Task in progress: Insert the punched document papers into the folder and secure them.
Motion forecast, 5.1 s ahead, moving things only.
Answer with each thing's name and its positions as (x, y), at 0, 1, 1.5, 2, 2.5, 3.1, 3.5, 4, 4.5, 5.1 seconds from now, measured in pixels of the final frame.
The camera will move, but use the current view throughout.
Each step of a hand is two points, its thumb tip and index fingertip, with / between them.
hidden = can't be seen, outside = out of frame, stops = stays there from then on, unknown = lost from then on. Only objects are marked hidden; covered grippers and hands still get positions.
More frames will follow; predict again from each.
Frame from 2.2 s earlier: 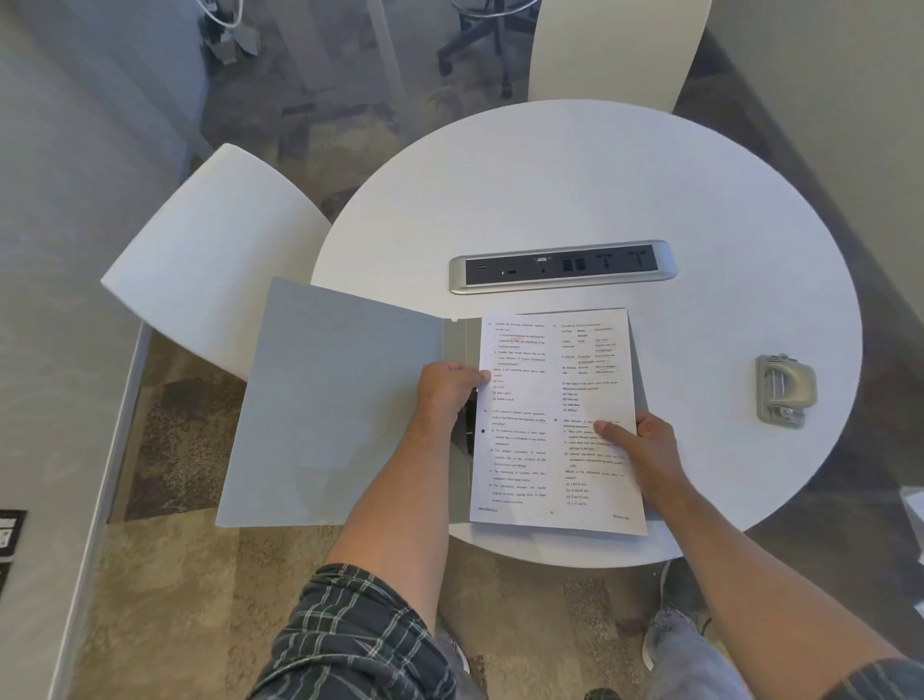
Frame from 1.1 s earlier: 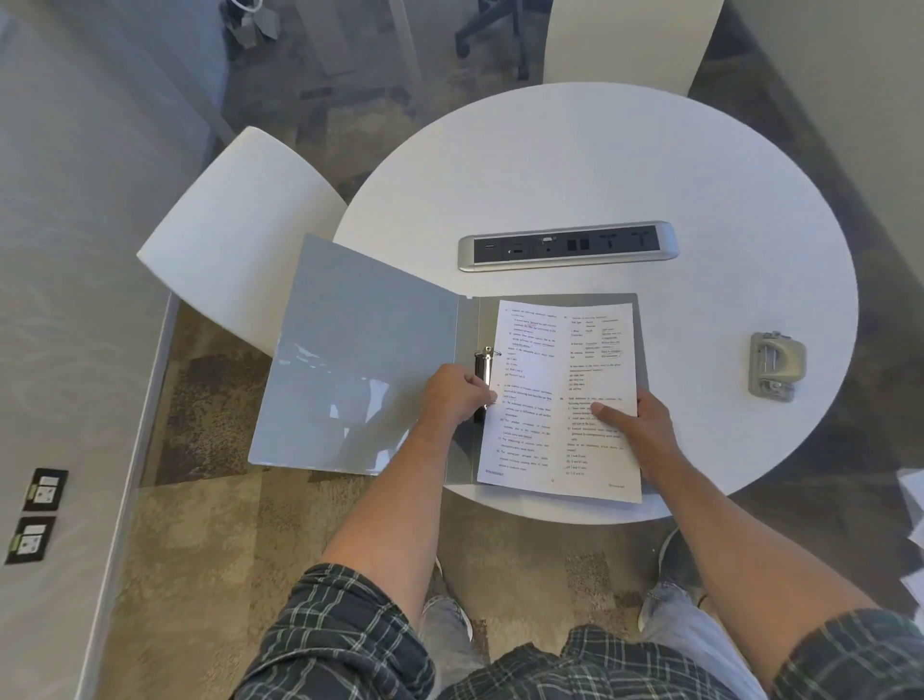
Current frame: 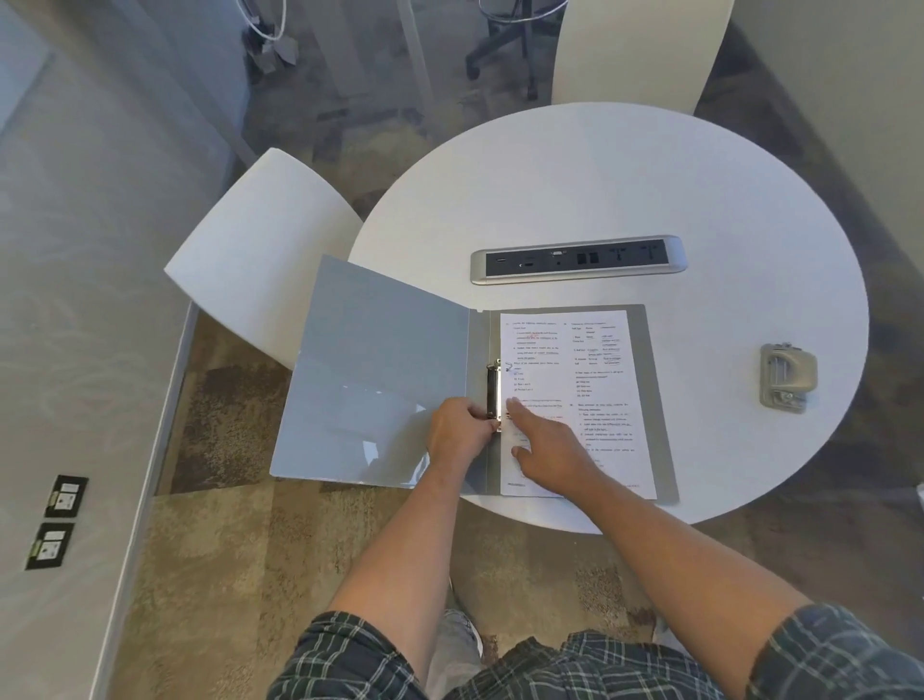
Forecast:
punched printed papers: (573, 403) (572, 401) (573, 401) (574, 400) (571, 401) (568, 401) (568, 403) (541, 392) (513, 388) (511, 387)
left hand: (499, 425)/(491, 421) (484, 405)/(487, 413) (493, 411)/(492, 416) (501, 400)/(487, 387) (489, 409)/(485, 396) (490, 399)/(491, 403) (498, 400)/(492, 401) (544, 335)/(520, 361) (525, 350)/(506, 360) (513, 340)/(512, 372)
right hand: (519, 449)/(514, 397) (503, 477)/(505, 401) (503, 478)/(513, 397) (507, 476)/(513, 398) (565, 433)/(640, 416) (580, 425)/(646, 416) (599, 426)/(640, 403) (532, 405)/(530, 397) (508, 393)/(500, 371) (497, 371)/(495, 342)

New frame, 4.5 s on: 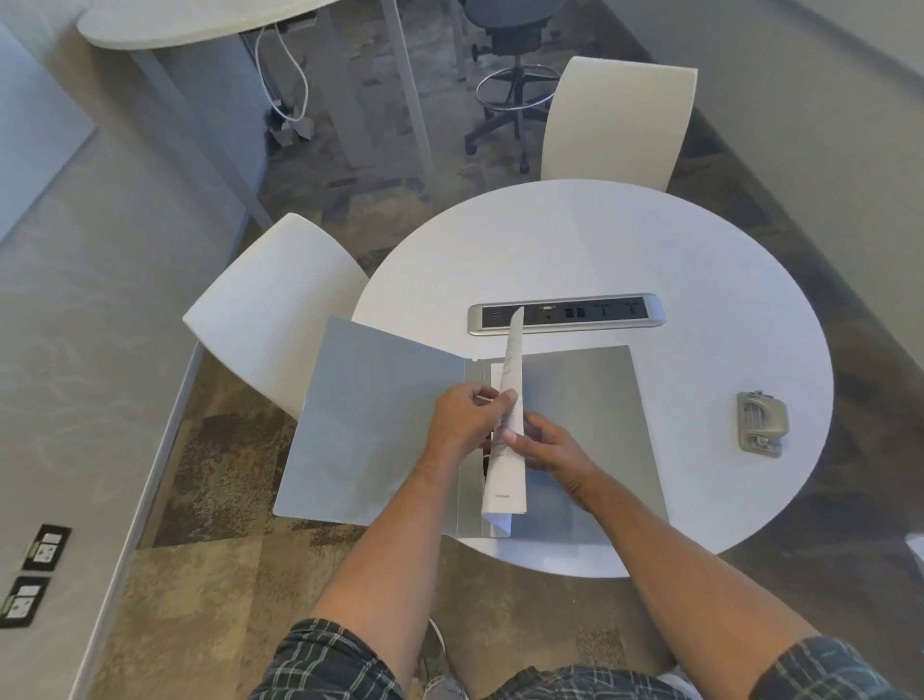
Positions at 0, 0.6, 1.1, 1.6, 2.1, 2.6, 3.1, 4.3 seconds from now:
punched printed papers: (507, 429) (505, 427) (503, 433) (505, 434) (500, 441) (489, 441) (421, 439) (536, 426)
left hand: (517, 394)/(500, 403) (506, 384)/(506, 413) (489, 390)/(505, 406) (489, 403)/(497, 413) (374, 411)/(376, 431) (379, 426)/(364, 415) (370, 435)/(383, 426) (491, 400)/(495, 404)
right hand: (502, 433)/(495, 413) (492, 412)/(491, 386) (494, 428)/(498, 389) (507, 425)/(503, 395) (591, 423)/(589, 427) (569, 411)/(565, 419) (428, 427)/(424, 421) (550, 408)/(544, 405)

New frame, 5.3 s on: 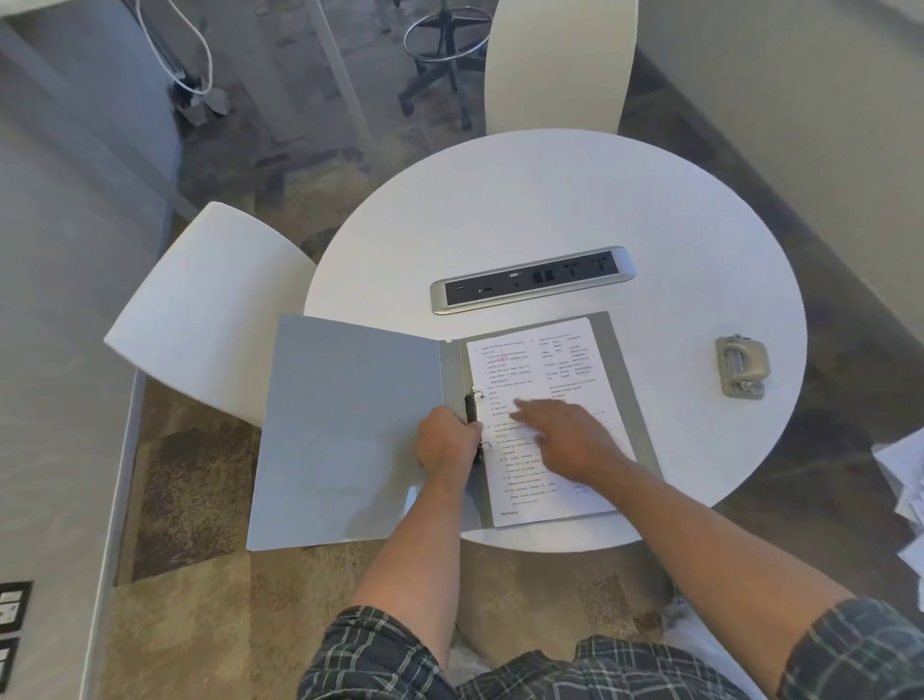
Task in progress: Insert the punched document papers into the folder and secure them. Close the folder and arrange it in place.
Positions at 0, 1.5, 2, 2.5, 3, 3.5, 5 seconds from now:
grey ring binder folder: (459, 430) (464, 432) (459, 431) (460, 429) (460, 432) (466, 437) (562, 417)
left hand: (479, 424)/(468, 430) (488, 437)/(482, 447) (488, 439)/(477, 454) (488, 440)/(479, 450) (381, 383)/(333, 324) (376, 262)/(380, 315) (535, 473)/(516, 400)
right hand: (541, 435)/(513, 408) (494, 458)/(490, 418) (503, 454)/(494, 419) (498, 444)/(491, 411) (507, 463)/(487, 414) (499, 440)/(498, 396) (621, 441)/(613, 399)

